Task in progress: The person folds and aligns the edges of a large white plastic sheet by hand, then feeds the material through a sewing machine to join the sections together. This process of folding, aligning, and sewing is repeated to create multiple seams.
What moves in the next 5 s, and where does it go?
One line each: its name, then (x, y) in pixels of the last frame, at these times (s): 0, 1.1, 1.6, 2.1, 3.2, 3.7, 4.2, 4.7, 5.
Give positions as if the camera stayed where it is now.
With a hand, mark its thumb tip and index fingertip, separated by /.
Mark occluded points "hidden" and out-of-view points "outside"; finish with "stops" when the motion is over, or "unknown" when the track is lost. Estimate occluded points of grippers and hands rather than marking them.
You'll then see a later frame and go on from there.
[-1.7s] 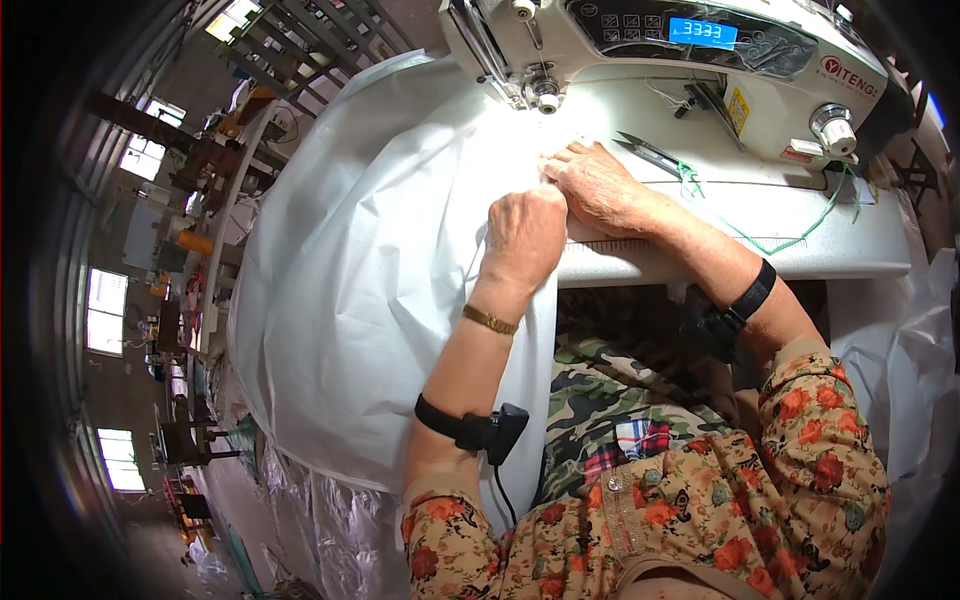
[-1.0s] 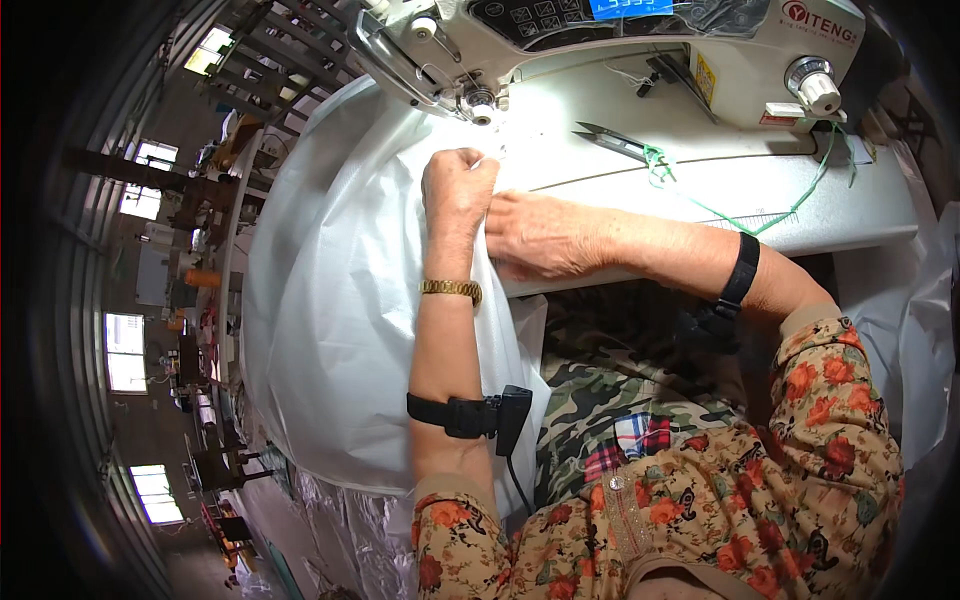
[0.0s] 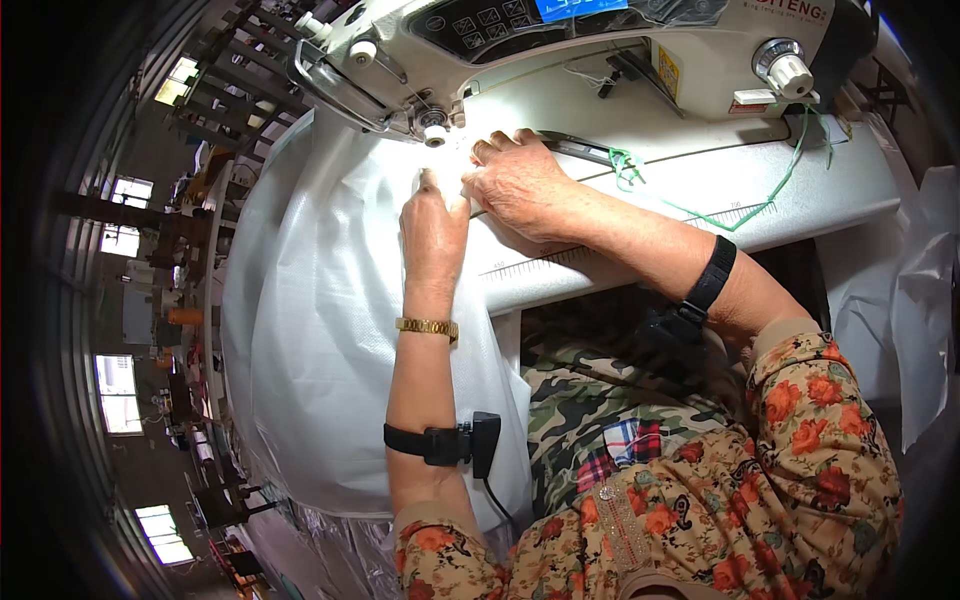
large white plastic sheet: (333, 307) (342, 312) (345, 316) (341, 307) (375, 385) (406, 427) (437, 419) (433, 453) (426, 464)
left hand: (458, 193)/(435, 177) (461, 186)/(454, 179) (466, 210)/(464, 202) (463, 184)/(459, 183) (530, 480)/(521, 487) (554, 503)/(551, 485) (511, 497)/(479, 489) (486, 535)/(486, 537) (501, 506)/(497, 504)
right hand: (483, 190)/(483, 184) (461, 127)/(471, 121) (460, 127)/(473, 122) (466, 128)/(481, 123) (565, 183)/(549, 177) (561, 434)/(564, 405) (620, 422)/(630, 400) (577, 407)/(580, 362) (530, 529)/(512, 502)

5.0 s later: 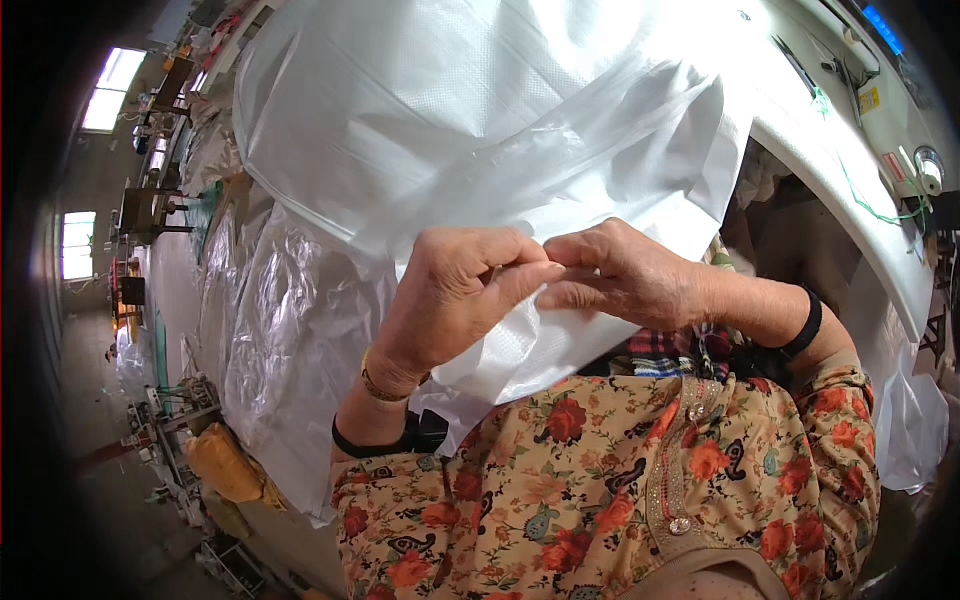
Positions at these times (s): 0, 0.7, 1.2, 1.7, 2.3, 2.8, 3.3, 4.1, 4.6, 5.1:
large white plastic sheet: (487, 157) (484, 157) (496, 221) (495, 178) (482, 102) (464, 91) (486, 40) (465, 6) outside outside
clear plastic film: (533, 153) (533, 153) (533, 153) (533, 153) (508, 177) (474, 186) (559, 99) (628, 71) (586, 18) (451, 10)
left hand: (543, 264)/(533, 263) (319, 235)/(337, 234) (224, 403)/(219, 407) (294, 292)/(306, 289) (560, 285)/(563, 270) (574, 254)/(577, 244) (568, 125)/(570, 99) (589, 48)/(586, 19) (585, 53)/(584, 19) (525, 130)/(518, 93)
right hand: (548, 322)/(534, 280) (635, 262)/(652, 259) (891, 243)/(888, 227) (800, 159)/(805, 109) (534, 167)/(535, 188) (515, 170)/(509, 162) (601, 22)/(570, 3) (590, 92)/(591, 68) (501, 44)/(505, 1) (478, 81)/(472, 52)

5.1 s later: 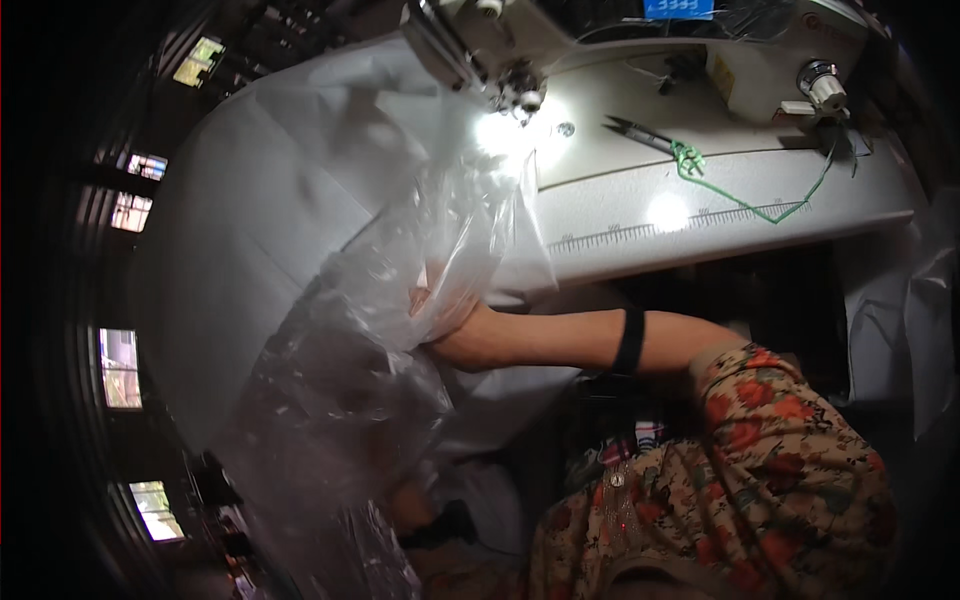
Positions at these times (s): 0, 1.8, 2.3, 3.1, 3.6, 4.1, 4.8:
large white plastic sheet: (293, 240) (393, 305) (419, 330) (438, 333) stops
clear plastic film: (367, 337) (413, 372) (413, 372) (385, 335) (406, 374) (399, 375) (424, 394)
left hand: (486, 359)/(461, 333) (540, 523)/(539, 522) (510, 437)/(500, 414) (378, 438)/(371, 425) (251, 473)/(247, 461) (502, 427)/(527, 389) (565, 392)/(535, 345)
right hand: (428, 350)/(407, 330) (534, 359)/(545, 360) (567, 456)/(570, 461) (513, 340)/(511, 321) (516, 484)/(511, 486) (523, 438)/(531, 448) (574, 475)/(576, 447)

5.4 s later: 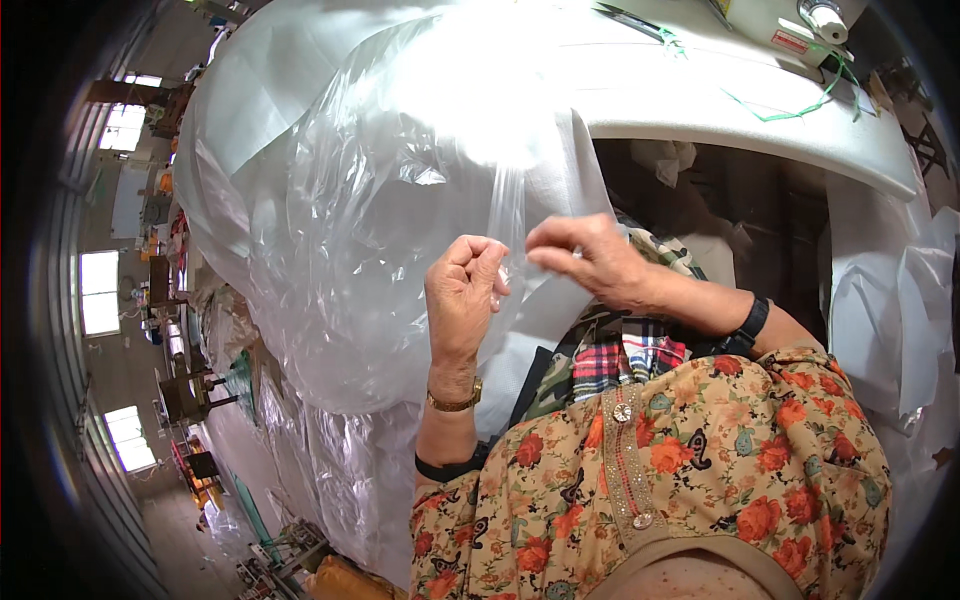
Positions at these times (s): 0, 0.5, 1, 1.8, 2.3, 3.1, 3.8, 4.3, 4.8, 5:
large white plastic sheet: (398, 172) (404, 178) (383, 195) (360, 150) (360, 172) (364, 105) (340, 113) (366, 164) (374, 157) (392, 167)
clear plastic film: (382, 217) (376, 240) (371, 257) (334, 210) (337, 237) (358, 167) (322, 139) (320, 208) (323, 205) (318, 223)
left hand: (498, 245)/(503, 254) (529, 246)/(534, 247) (531, 264)/(532, 265) (471, 286)/(472, 269) (526, 288)/(529, 274) (516, 252)/(529, 233) (498, 74)/(495, 89) (501, 268)/(480, 224) (462, 238)/(455, 227) (439, 224)/(441, 231)
right hand: (535, 252)/(541, 253) (580, 251)/(590, 256) (545, 334)/(555, 321) (432, 296)/(423, 290) (534, 119)/(531, 103) (522, 81)/(539, 57) (519, 75)/(526, 57) (526, 66)/(542, 56) (515, 281)/(528, 285) (577, 266)/(578, 277)

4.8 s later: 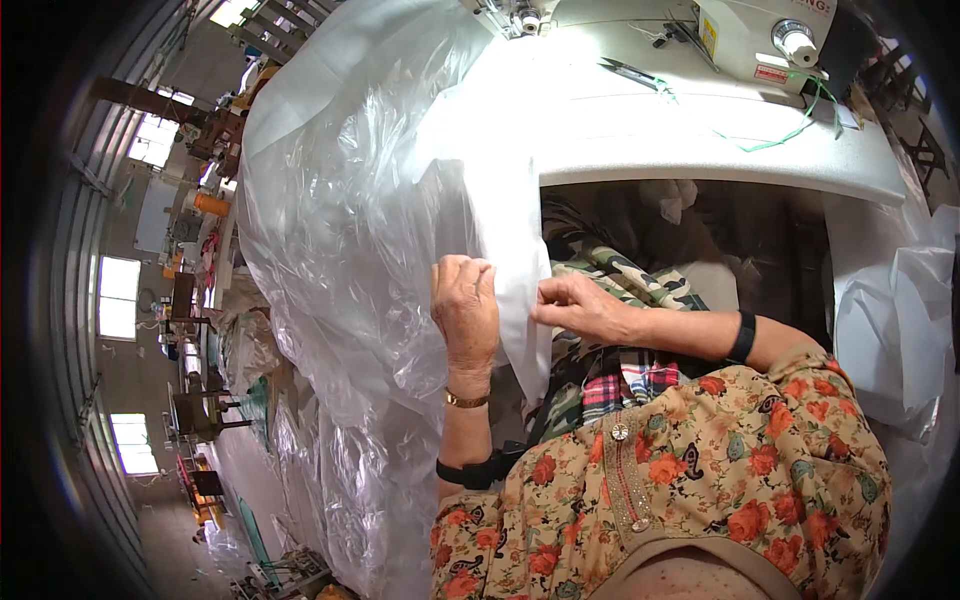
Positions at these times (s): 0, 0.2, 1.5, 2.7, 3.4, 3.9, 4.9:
large white plastic sheet: (413, 195) (431, 203) (441, 228) (409, 205) (417, 241) (406, 226) (413, 117)
clear plastic film: (367, 232) (369, 242) (386, 251) (357, 186) (390, 281) (380, 260) (376, 155)
left hand: (489, 272)/(483, 261) (470, 256)/(472, 263) (552, 294)/(547, 289) (482, 321)/(489, 305) (531, 331)/(534, 309) (513, 343)/(512, 293) (533, 184)/(535, 185)
right hand: (535, 311)/(547, 315) (590, 297)/(592, 308) (572, 319)/(586, 323) (452, 355)/(447, 341) (557, 152)/(543, 138) (538, 137)/(531, 126) (532, 133)/(526, 94)

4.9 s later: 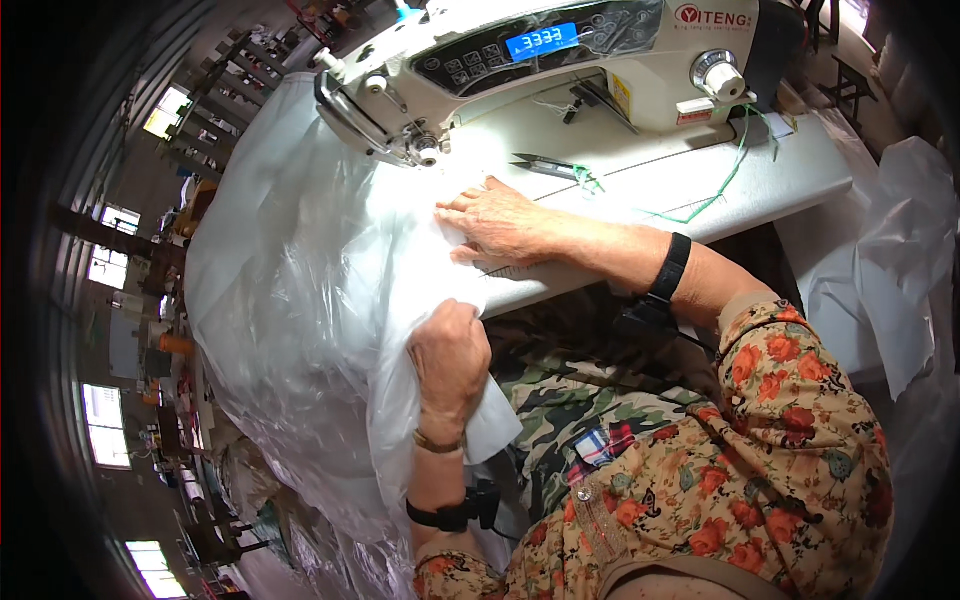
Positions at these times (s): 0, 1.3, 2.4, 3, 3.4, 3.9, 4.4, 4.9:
large white plastic sheet: (338, 277) (361, 303) (353, 312) (360, 312) (366, 325) (379, 330) stops
clear plastic film: (315, 315) (315, 363) (319, 372) (323, 369) (332, 387) (341, 389) stops
left hand: (470, 320)/(473, 319) (454, 392)/(444, 377) (457, 337)/(430, 325) (495, 362)/(498, 363) (515, 370)/(519, 373) (565, 406)/(553, 370) (519, 344)/(511, 325) (527, 351)/(522, 334)
right hand: (456, 258)/(440, 214) (517, 337)/(512, 341) (505, 345)/(511, 354) (506, 353)/(505, 367) (505, 358)/(508, 376) (518, 357)/(536, 364) (557, 356)/(563, 357) (517, 329)/(539, 341)

